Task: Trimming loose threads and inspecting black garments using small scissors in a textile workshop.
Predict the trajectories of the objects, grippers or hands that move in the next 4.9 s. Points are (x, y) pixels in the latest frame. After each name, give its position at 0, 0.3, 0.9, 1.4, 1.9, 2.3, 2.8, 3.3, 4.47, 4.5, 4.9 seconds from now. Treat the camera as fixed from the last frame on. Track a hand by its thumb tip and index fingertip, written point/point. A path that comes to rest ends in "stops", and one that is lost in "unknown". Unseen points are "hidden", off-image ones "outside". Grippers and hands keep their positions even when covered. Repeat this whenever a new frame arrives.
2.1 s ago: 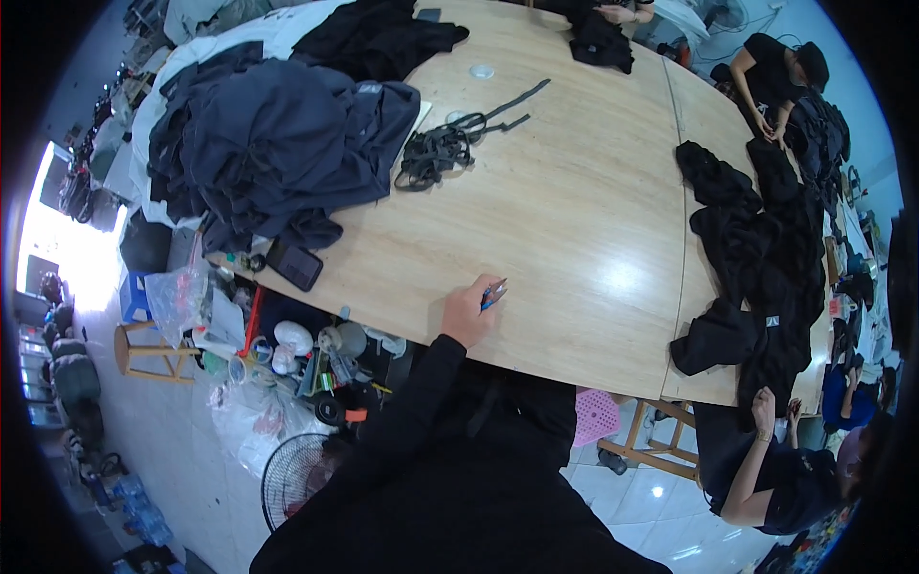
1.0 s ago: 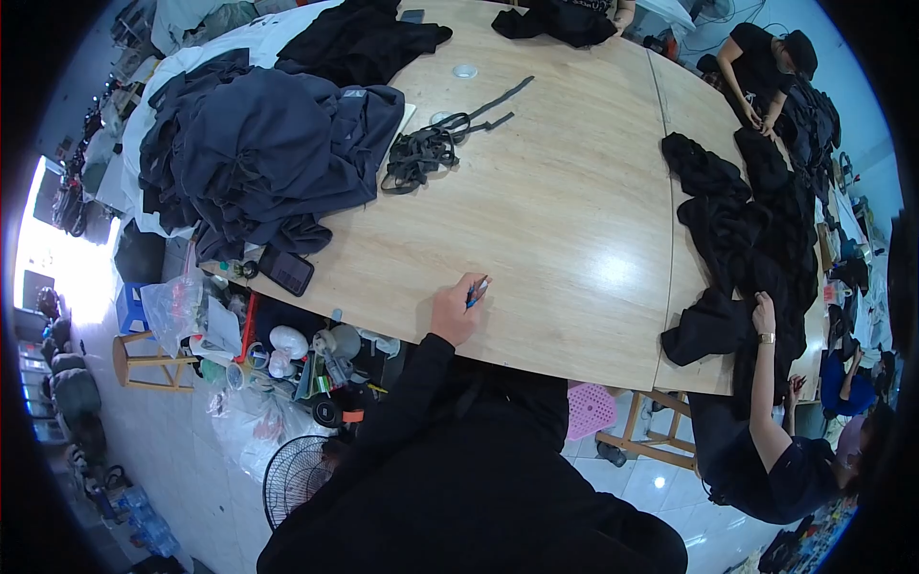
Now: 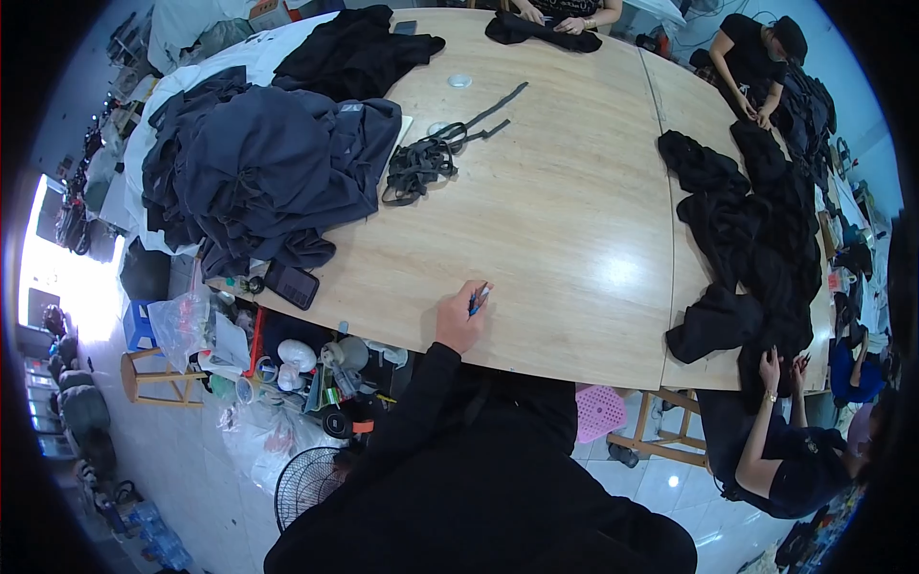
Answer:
blue-handled thread snips: (478, 298) (479, 299) (476, 301) (469, 302) (462, 304) (464, 301) (479, 303) (480, 315) (493, 332) stops
black shorts: (714, 324) (714, 324) (714, 324) (714, 324) (714, 324) (690, 310) (534, 276) stops
left hand: (485, 301)/(486, 287) (486, 300)/(487, 288) (483, 300)/(484, 289) (480, 291)/(483, 288) (476, 289)/(479, 289) (476, 291)/(479, 288) (479, 302)/(489, 281) (477, 312)/(486, 289) (487, 324)/(491, 296) stops
right hand: (553, 476)/(553, 466) (548, 470)/(549, 459) (542, 469)/(542, 458) (521, 539)/(527, 529) (681, 405)/(697, 400) (625, 316)/(630, 306) (589, 349)/(603, 330) (594, 354)/(601, 337) (596, 367)/(601, 349) (595, 368)/(600, 350) (611, 335)/(618, 324)

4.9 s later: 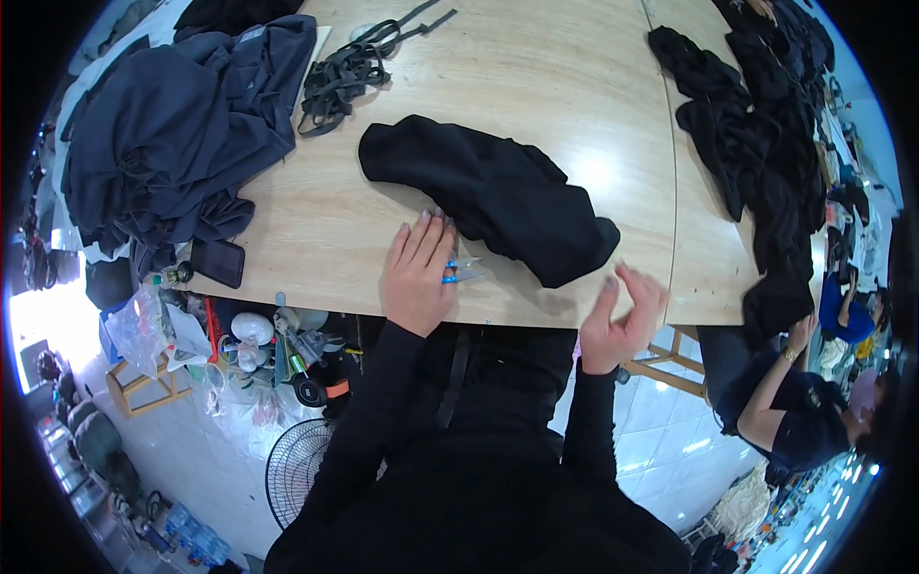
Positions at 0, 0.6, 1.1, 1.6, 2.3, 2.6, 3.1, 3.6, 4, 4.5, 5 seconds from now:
blue-handled thread snips: (457, 271) (429, 269) (561, 339) (656, 327) (627, 354) (587, 291) (730, 364) (781, 320) (620, 354) (613, 319) (599, 315)
black shorts: (495, 194) (495, 194) (495, 194) (495, 194) (495, 194) (509, 202) (543, 304) (583, 183) (506, 267) stops
left hand: (446, 264)/(451, 225) (437, 266)/(439, 233) (565, 354)/(572, 282) (455, 200)/(450, 198) (442, 233)/(431, 188) (423, 209)/(430, 184) (377, 261)/(393, 236) (341, 71)/(381, 18) (421, 327)/(420, 281) (477, 251)/(473, 218) (470, 276)/(472, 250)
right hand: (614, 279)/(623, 266) (669, 307)/(668, 304) (541, 356)/(549, 338) (625, 337)/(633, 327) (597, 336)/(604, 319) (567, 278)/(577, 253) (712, 318)/(708, 310) (786, 267)/(784, 258) (599, 338)/(592, 333) (596, 301)/(578, 305) (582, 294)/(578, 275)

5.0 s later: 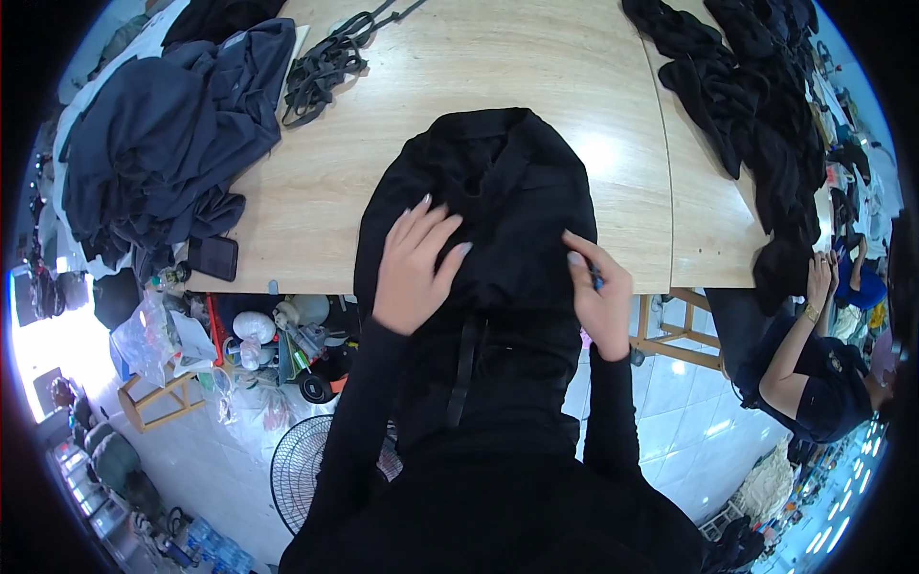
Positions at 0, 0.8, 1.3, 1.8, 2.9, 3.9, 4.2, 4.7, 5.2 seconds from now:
blue-handled thread snips: (597, 278) (626, 260) (583, 261) (586, 258) (585, 262) (523, 324) (551, 289) (589, 272) (524, 287)
black shorts: (485, 215) (475, 173) (465, 164) (456, 172) (488, 179) (481, 193) stops
left hand: (457, 246)/(457, 219) (375, 291)/(367, 251) (379, 266)/(373, 257) (459, 252)/(408, 200) (454, 267)/(456, 247) (457, 283)/(422, 260) (446, 278)/(434, 253) (459, 288)/(440, 248) (463, 288)/(452, 251)
right hand: (577, 258)/(571, 238) (611, 232)/(603, 217) (564, 237)/(558, 227) (565, 234)/(559, 228) (563, 238)/(558, 232) (486, 284)/(482, 271) (509, 269)/(509, 271) (551, 267)/(554, 239) (479, 270)/(483, 262)

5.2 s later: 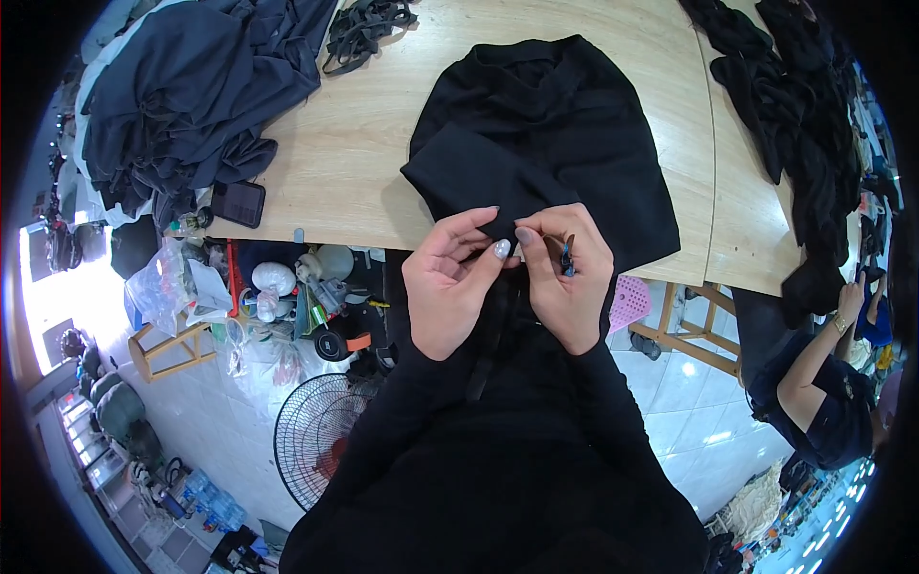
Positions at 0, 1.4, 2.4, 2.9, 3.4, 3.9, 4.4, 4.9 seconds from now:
blue-handled thread snips: (567, 255) (556, 259) (545, 248) (541, 240) (541, 241) (531, 236) (529, 234) (588, 248)
left hand: (503, 249)/(495, 210) (503, 237)/(497, 229) (505, 248)/(498, 238) (507, 253)/(500, 241) (507, 254)/(500, 239) (508, 257)/(501, 242) (507, 257)/(498, 239) (462, 227)/(458, 231)
right hand: (522, 232)/(528, 224) (525, 262)/(555, 238) (518, 248)/(554, 232) (519, 243)/(551, 229) (522, 249)/(552, 243) (515, 246)/(545, 238) (515, 242)/(541, 237) (548, 232)/(570, 207)

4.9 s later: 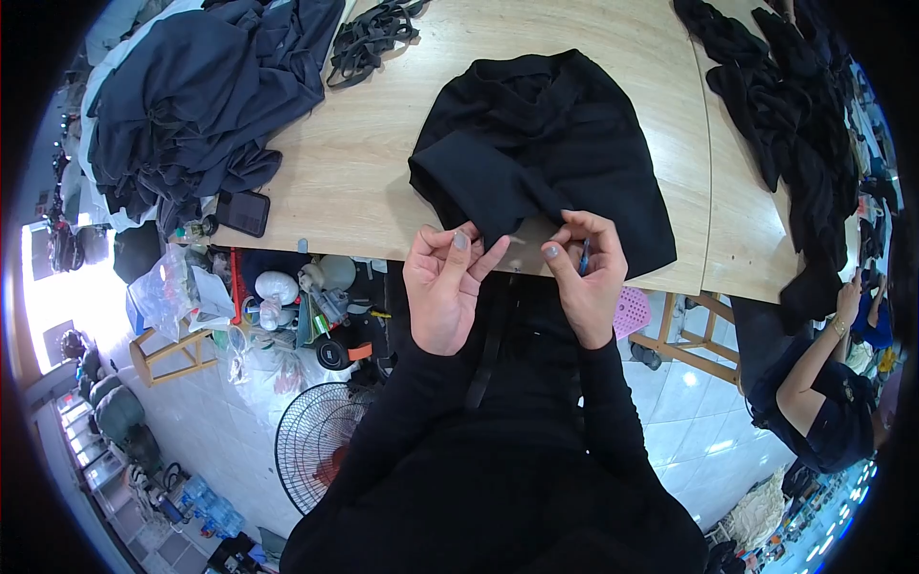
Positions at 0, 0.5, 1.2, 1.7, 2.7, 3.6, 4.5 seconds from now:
blue-handled thread snips: (584, 258) (587, 272) (631, 269) (641, 282) (544, 266) (607, 251) (642, 283)
black shorts: (543, 156) (545, 156) (536, 162) (536, 160) (538, 166) (534, 175) (536, 178)
left hand: (462, 238)/(458, 242) (466, 238)/(462, 242) (322, 287)/(304, 272) (507, 246)/(504, 227) (522, 267)/(522, 264) (497, 252)/(509, 231) (525, 269)/(499, 233)
right hand: (546, 243)/(567, 219) (554, 252)/(555, 256) (593, 258)/(592, 264) (601, 269)/(601, 271) (525, 263)/(535, 243) (563, 243)/(568, 229) (606, 277)/(606, 284)

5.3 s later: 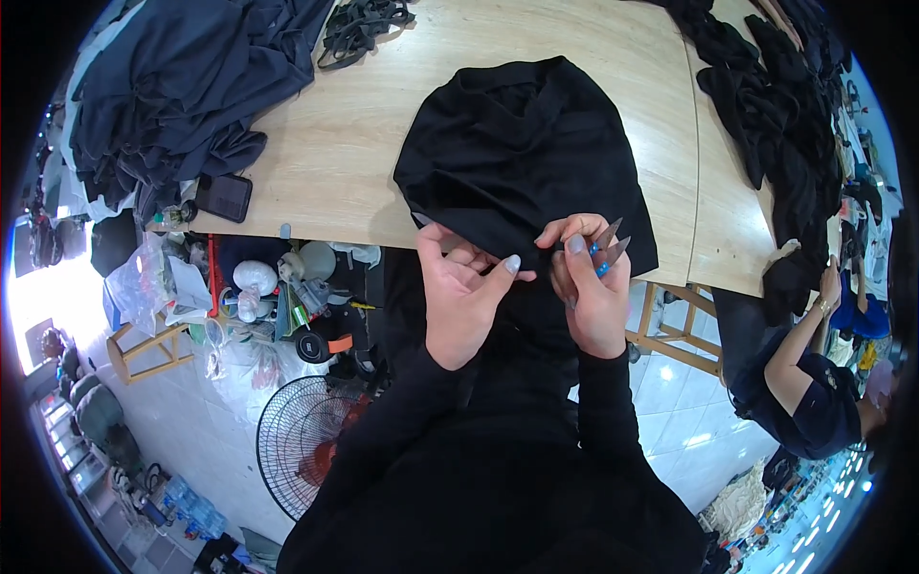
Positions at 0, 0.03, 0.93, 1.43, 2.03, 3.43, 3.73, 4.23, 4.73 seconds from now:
blue-handled thread snips: (607, 250) (606, 251) (605, 263) (567, 282) (568, 278) (592, 283) (583, 292) (565, 317) (592, 272)
left hand: (515, 261)/(485, 224) (512, 260)/(480, 224) (516, 261)/(501, 233) (519, 260)/(503, 232) (523, 270)/(509, 240) (521, 264)/(503, 221) (526, 264)/(506, 221) (523, 260)/(525, 241) (513, 260)/(505, 255)
right hand: (570, 240)/(561, 239) (568, 240)/(559, 239) (587, 271)/(593, 257) (544, 277)/(565, 277) (546, 272)/(565, 272) (552, 269)/(562, 270) (544, 281)/(554, 284) (530, 299)/(543, 297) (559, 271)/(591, 257)

